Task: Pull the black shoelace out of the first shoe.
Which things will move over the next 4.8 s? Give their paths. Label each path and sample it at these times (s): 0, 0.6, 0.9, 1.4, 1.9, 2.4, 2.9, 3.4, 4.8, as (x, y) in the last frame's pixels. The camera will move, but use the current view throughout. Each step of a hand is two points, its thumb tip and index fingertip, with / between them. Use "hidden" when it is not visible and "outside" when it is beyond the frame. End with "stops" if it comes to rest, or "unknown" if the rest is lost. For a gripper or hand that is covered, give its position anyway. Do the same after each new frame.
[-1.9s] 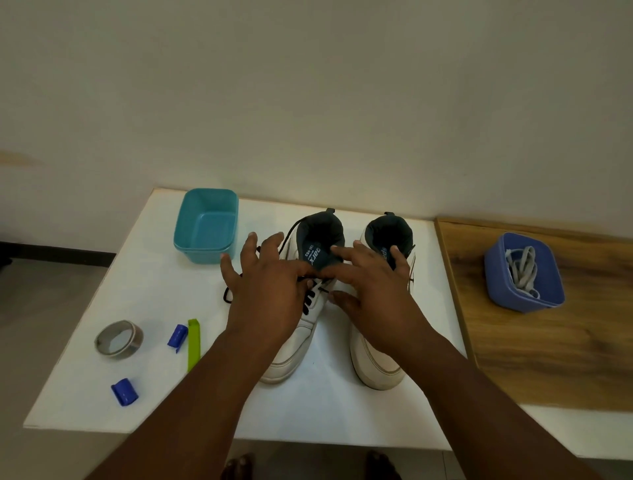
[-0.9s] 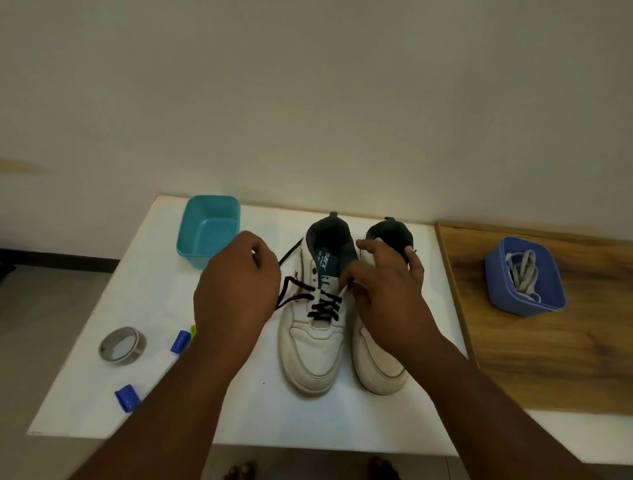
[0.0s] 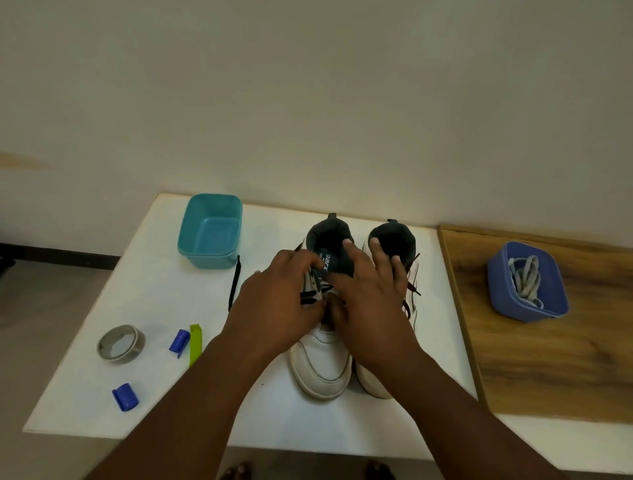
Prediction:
black shoelace: (321, 300) (331, 303) (340, 294) (338, 294) (347, 302) (325, 304) (322, 304) (327, 304) (327, 305)
left hand: (329, 300)/(321, 262) (330, 304)/(321, 264) (328, 301)/(318, 262) (328, 300)/(318, 262) (325, 291)/(322, 258) (296, 280)/(305, 253) (299, 262)/(306, 266) (314, 275)/(307, 252) (312, 274)/(308, 249)
right hand: (332, 294)/(321, 280) (344, 280)/(338, 282) (401, 255)/(401, 242) (406, 255)/(399, 251) (427, 252)/(416, 254) (337, 284)/(334, 273) (343, 291)/(343, 293) (356, 280)/(352, 283) (343, 285)/(340, 284)

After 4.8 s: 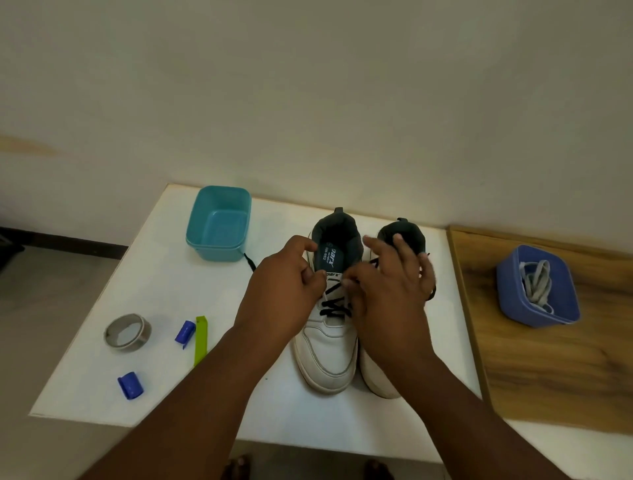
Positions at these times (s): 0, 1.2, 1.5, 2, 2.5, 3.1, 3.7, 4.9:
black shoelace: (336, 301) (338, 301) (344, 298) (338, 305) (369, 299) (349, 308) (348, 308) (320, 297)
left hand: (322, 269)/(319, 244) (326, 268)/(322, 242) (324, 270)/(320, 243) (323, 271)/(318, 247) (353, 292)/(347, 283) (340, 288)/(340, 279) (339, 292)/(341, 289) (270, 232)/(270, 212)
right hand: (353, 281)/(350, 280) (358, 279)/(347, 258) (373, 275)/(365, 274) (365, 266)/(357, 267) (415, 246)/(405, 260) (366, 281)/(349, 277) (364, 285)/(345, 282) (362, 286)/(344, 282)

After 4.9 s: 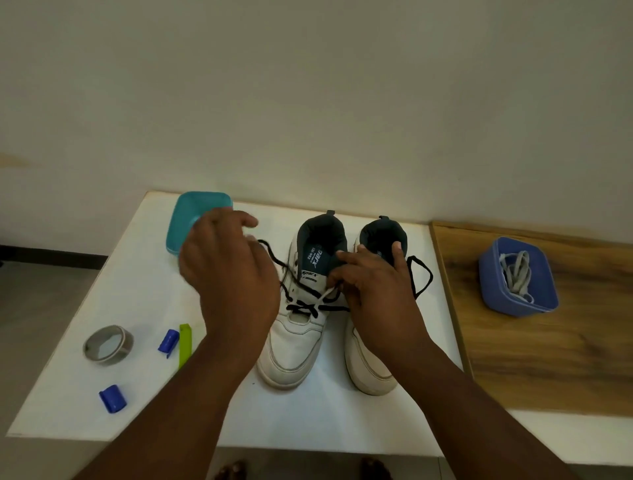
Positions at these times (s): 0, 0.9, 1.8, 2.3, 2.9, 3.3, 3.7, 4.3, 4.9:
black shoelace: (301, 300) (312, 307) (310, 308) (310, 308) (319, 299) (331, 301) (317, 302) (321, 300) (312, 301)
left hand: (249, 237)/(248, 218) (304, 275)/(305, 274) (312, 266)/(285, 267) (298, 271)/(289, 277) (306, 272)/(297, 280) stops
right hand: (346, 287)/(327, 284) (344, 284)/(330, 285) (333, 300)/(318, 297) (337, 292)/(325, 286) (334, 294)/(331, 278) (392, 263)/(387, 252) (326, 294)/(321, 291) (340, 277)/(334, 258) (317, 299)/(312, 286)

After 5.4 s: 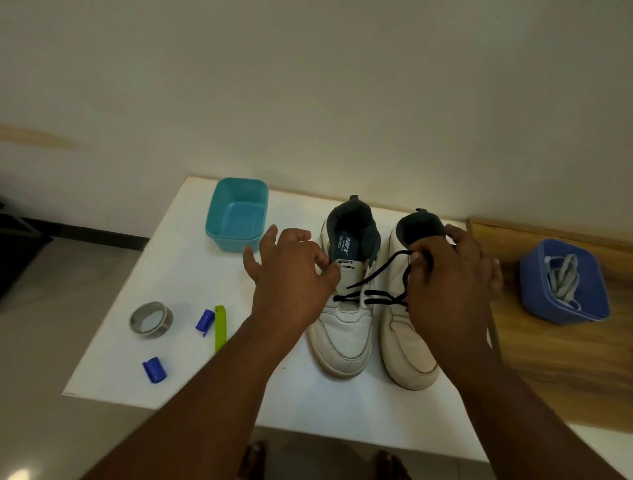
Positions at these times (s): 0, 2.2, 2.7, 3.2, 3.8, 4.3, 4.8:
white sneaker: (345, 289) (357, 289) stops
black shoelace: (368, 292) hidden hidden (414, 303) (391, 298) (383, 283) (394, 287)
left hand: (338, 261)/(328, 269) (386, 299)/(387, 285) (391, 294)/(375, 253) (354, 288)/(366, 264) (375, 273)/(372, 269) (359, 272)/(354, 262) (363, 291)/(358, 281)

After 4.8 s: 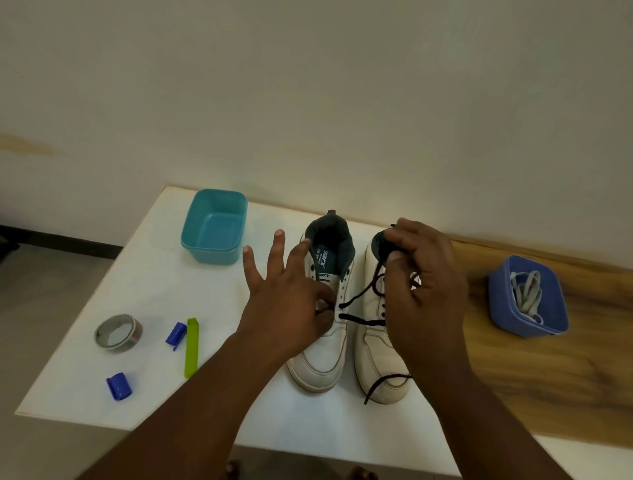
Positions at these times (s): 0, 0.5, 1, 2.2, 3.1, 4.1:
white sneaker: (330, 305) (326, 303) (323, 305) (318, 297) (320, 298) (315, 296)
black shoelace: (362, 302) (338, 304) (335, 310) (324, 299) (327, 303) (309, 287)
left hand: (335, 305)/(331, 295) (324, 285)/(318, 278) (330, 291)/(326, 281) (297, 273)/(299, 248) (323, 288)/(320, 282) (262, 254)/(255, 244)
right hand: (401, 256)/(389, 233) (338, 296)/(334, 285) (345, 303)/(323, 283) (344, 295)/(337, 290) (346, 295)/(337, 286) (352, 297)/(338, 288)

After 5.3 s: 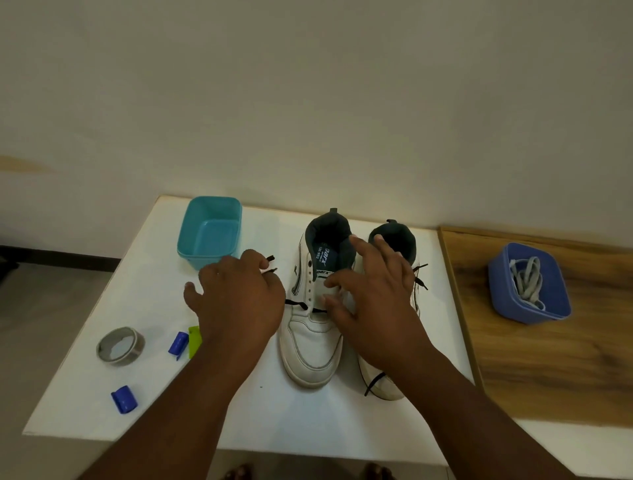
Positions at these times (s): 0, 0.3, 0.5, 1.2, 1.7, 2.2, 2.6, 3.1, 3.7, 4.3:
black shoelace: (296, 303) (320, 311) (319, 310) (329, 297) (342, 298) (335, 289) (323, 296) (319, 300) (336, 285) (345, 283)
left hand: (264, 272)/(255, 262) (318, 267)/(292, 283) (315, 272)/(293, 286) (305, 271)/(300, 277) (306, 271)/(300, 274) (305, 271)/(299, 272) (306, 271)/(301, 274) stops
right hand: (325, 297)/(326, 284) (317, 306)/(318, 308) (315, 308)/(315, 311) (349, 287)/(346, 284) (372, 268)/(368, 252) (348, 278)/(345, 265) (339, 288)/(335, 286) (335, 288)/(332, 288) (363, 271)/(357, 270) (375, 267)/(373, 260)

